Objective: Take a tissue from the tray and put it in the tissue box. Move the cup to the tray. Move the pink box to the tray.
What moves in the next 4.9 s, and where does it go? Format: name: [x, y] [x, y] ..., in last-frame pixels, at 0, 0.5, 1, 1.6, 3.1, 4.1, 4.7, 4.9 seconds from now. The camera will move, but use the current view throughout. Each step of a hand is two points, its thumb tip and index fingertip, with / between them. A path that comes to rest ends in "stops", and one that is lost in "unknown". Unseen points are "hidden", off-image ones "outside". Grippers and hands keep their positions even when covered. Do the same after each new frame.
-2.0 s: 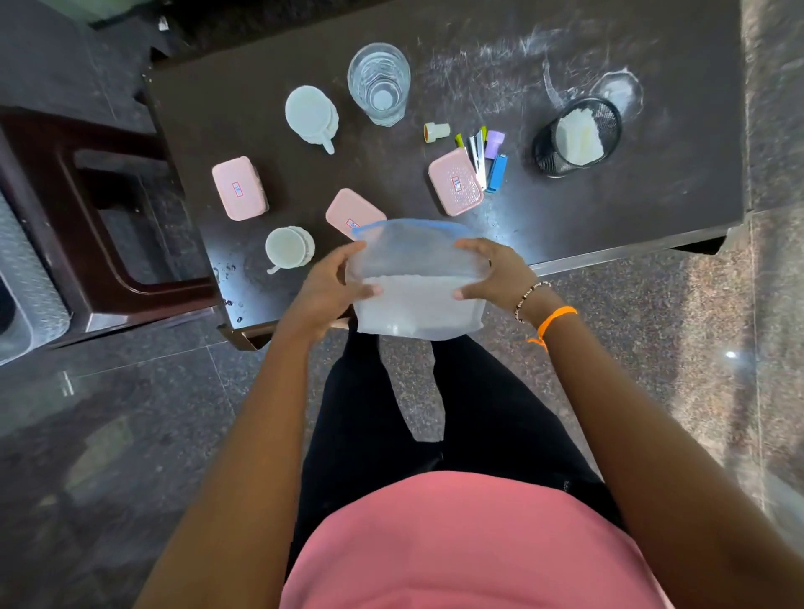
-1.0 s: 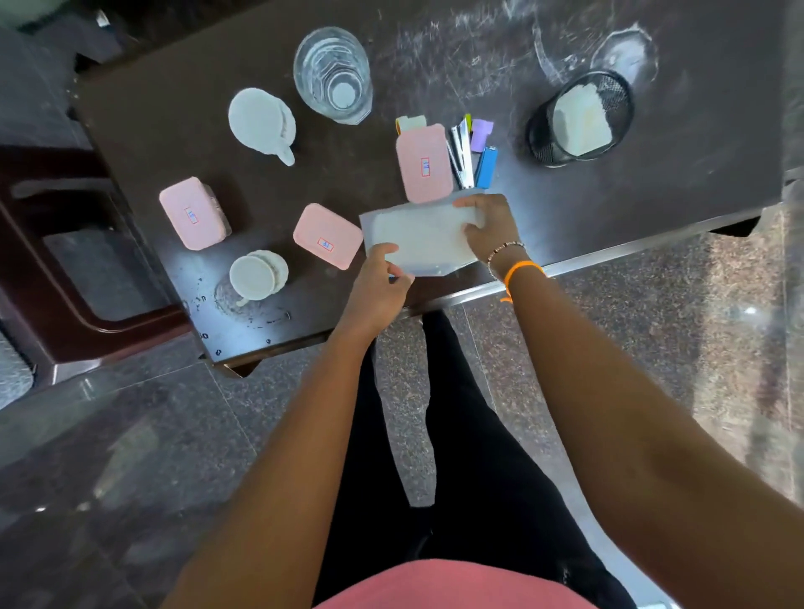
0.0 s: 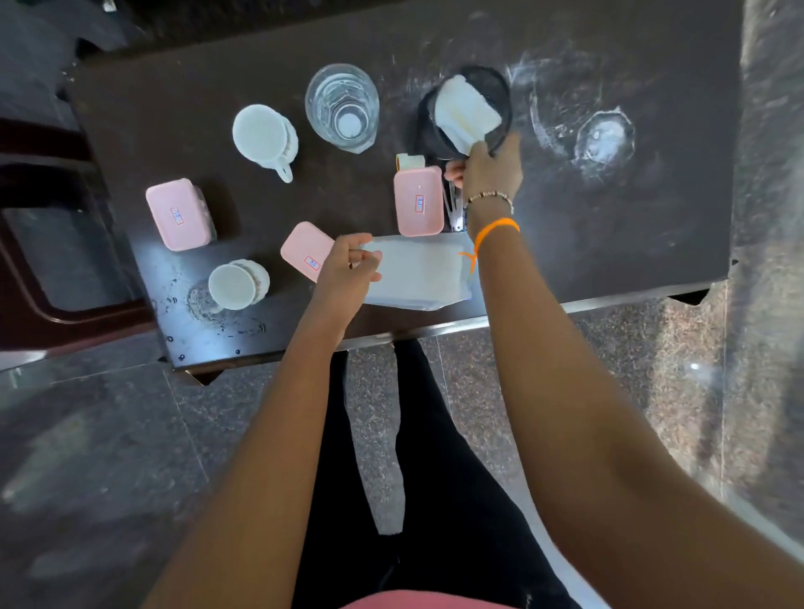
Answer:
black mesh tissue holder: [465, 113] [425, 90] stops
larger white cup: [265, 137] [265, 137] [265, 137] [265, 137] outside outside stops
smaller white cup: [237, 284] [237, 284] [237, 284] [237, 284] outside outside stops
left hand: [375, 252]/[374, 239] [340, 251]/[340, 236] [322, 267]/[327, 258] [231, 331]/[200, 307] outside outside [162, 313]/[180, 302] [180, 258]/[185, 261]
right hand: [478, 159]/[478, 149] [445, 125]/[440, 124] [413, 185]/[414, 172] [284, 205]/[288, 182] outside outside [283, 279]/[302, 237] [315, 280]/[315, 227]

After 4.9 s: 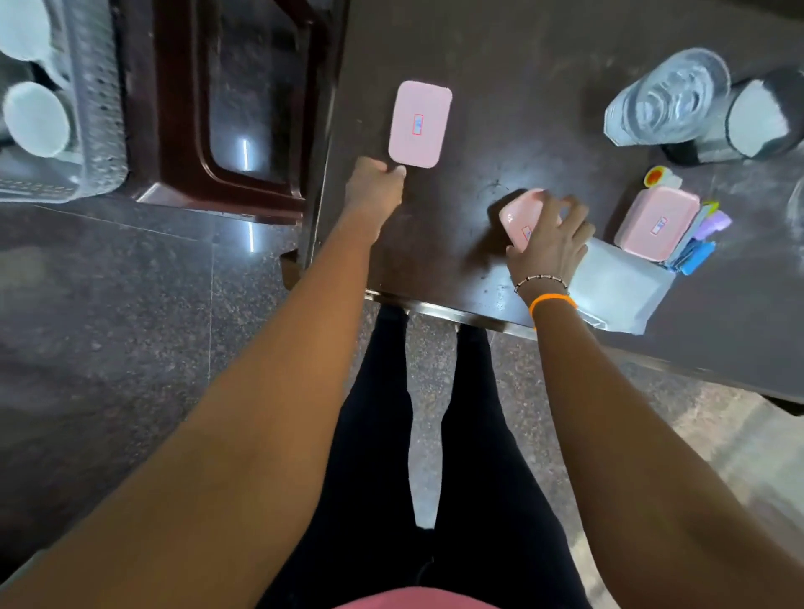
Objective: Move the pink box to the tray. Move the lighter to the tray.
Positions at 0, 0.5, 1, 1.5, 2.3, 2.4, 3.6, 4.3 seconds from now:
pink-lidded box: [420, 124] [382, 106] outside outside outside outside hidden hidden
small pink-lidded box: [524, 219] [462, 167] [143, 45] [89, 12] outside outside hidden hidden
left hand: [398, 171]/[397, 177] [348, 144]/[351, 137] outside outside outside outside [534, 245]/[543, 252] [628, 216]/[618, 215]
right hand: [512, 253]/[544, 201] [442, 186]/[487, 135] [148, 73]/[136, 5] [85, 35]/outside outside outside [650, 262]/[637, 248] [705, 258]/[715, 252]

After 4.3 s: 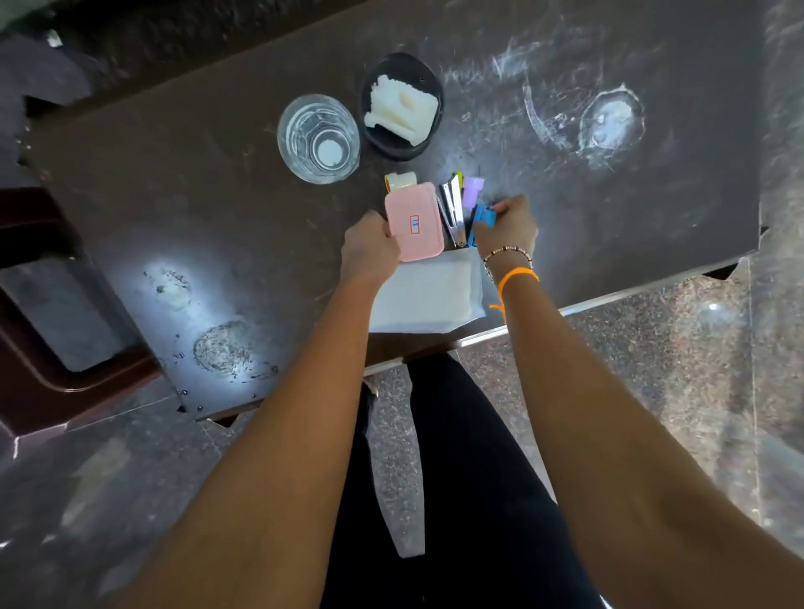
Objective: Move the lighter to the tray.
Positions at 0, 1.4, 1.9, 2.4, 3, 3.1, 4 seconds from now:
pink-lidded box: [415, 222] outside outside stops
blue lighter-like object: [482, 220] outside outside outside outside outside outside
left hand: [384, 236]/[384, 236] outside unknown
right hand: [484, 224]/[493, 211] outside outside outside outside outside [44, 376]/[38, 371]

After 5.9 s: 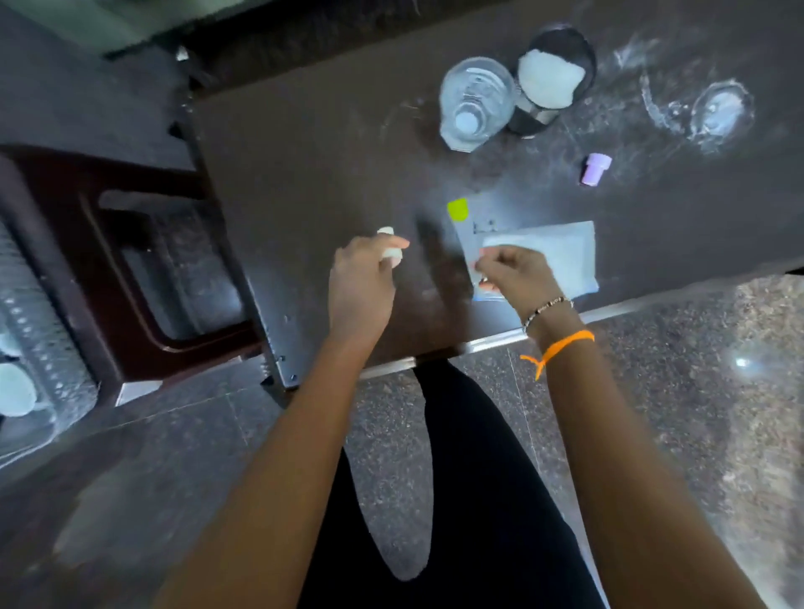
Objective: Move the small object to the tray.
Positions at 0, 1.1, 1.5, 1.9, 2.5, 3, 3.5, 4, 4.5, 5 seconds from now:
flat silver packet with yellow-green tips: [475, 232] outside outside stops
small cream bottle with orange base: [388, 246] outside outside outside outside stops
small purple bottle: [595, 168] [595, 168] [595, 168] [595, 168] [595, 168] [595, 168] [595, 168] [562, 171] [473, 206] [69, 274]
left hand: [383, 261]/[403, 243] outside outside outside outside [18, 338]/[1, 332] [397, 298]/[416, 296] [492, 270]/[508, 272] [392, 264]/[408, 256] [25, 352]/[7, 340]
right hand: [475, 265]/[476, 265] outside outside outside outside [11, 294]/[3, 288] [450, 268]/[442, 263] [550, 206]/[536, 171] [469, 220]/[459, 191] [82, 274]/[67, 260]

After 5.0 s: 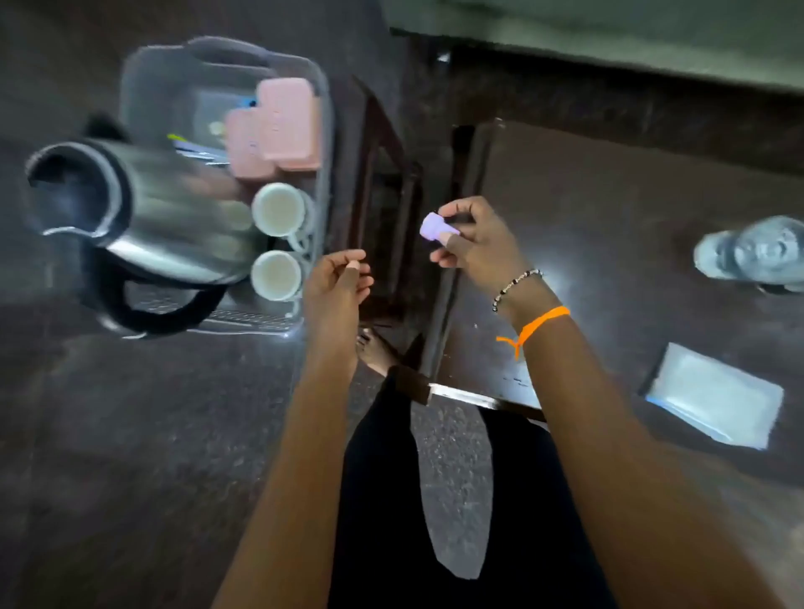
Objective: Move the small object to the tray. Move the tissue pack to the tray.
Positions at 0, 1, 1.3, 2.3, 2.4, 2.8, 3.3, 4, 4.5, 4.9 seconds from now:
clear zip bag of tissues: [716, 396] [716, 396] [716, 396] [716, 396] [705, 395] [667, 378] [502, 291] [244, 93] [221, 115] [226, 117]
small purple bottle: [437, 229] [214, 105] [216, 108] [216, 108] [216, 108] [216, 108] [216, 108] hidden hidden hidden
left hand: [352, 265]/[365, 254] [273, 241]/[265, 221] [272, 236]/[270, 217] [693, 372]/[698, 375] [694, 375]/[697, 380] [627, 363]/[631, 366] [474, 302]/[446, 282] [273, 256]/[284, 242] [278, 229]/[281, 210] [308, 225]/[317, 210]
right hand: [439, 232]/[441, 217] [219, 94]/[214, 92] [248, 85]/[232, 78] [754, 403]/[771, 397] [745, 409]/[784, 413] [684, 392]/[696, 397] [543, 315]/[555, 296] [300, 116]/[294, 77] [269, 117]/[263, 105] [323, 152]/[307, 143]

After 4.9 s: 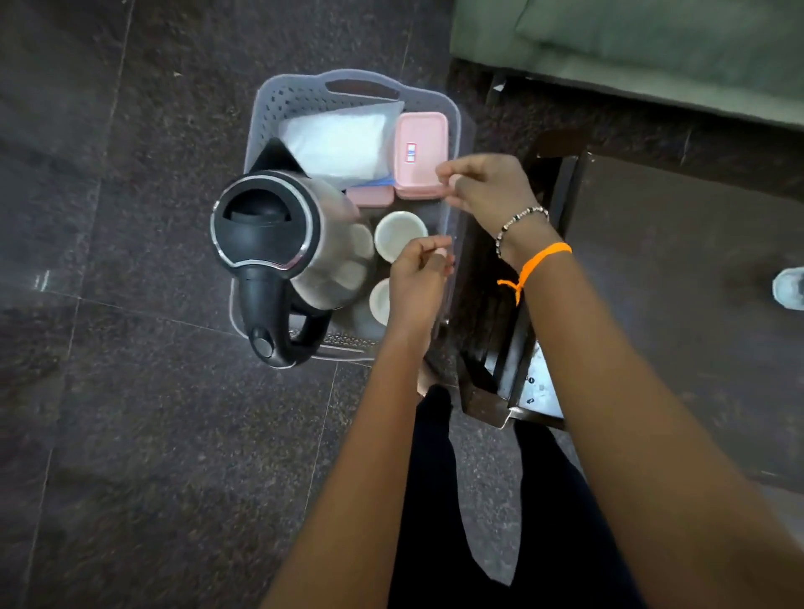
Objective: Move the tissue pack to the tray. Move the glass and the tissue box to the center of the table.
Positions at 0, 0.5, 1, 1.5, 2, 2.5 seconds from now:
left hand: [437, 255]/[450, 241] [640, 332]/[654, 321] outside outside outside outside
right hand: [460, 185]/[439, 175] [718, 341]/[696, 328] outside outside outside outside

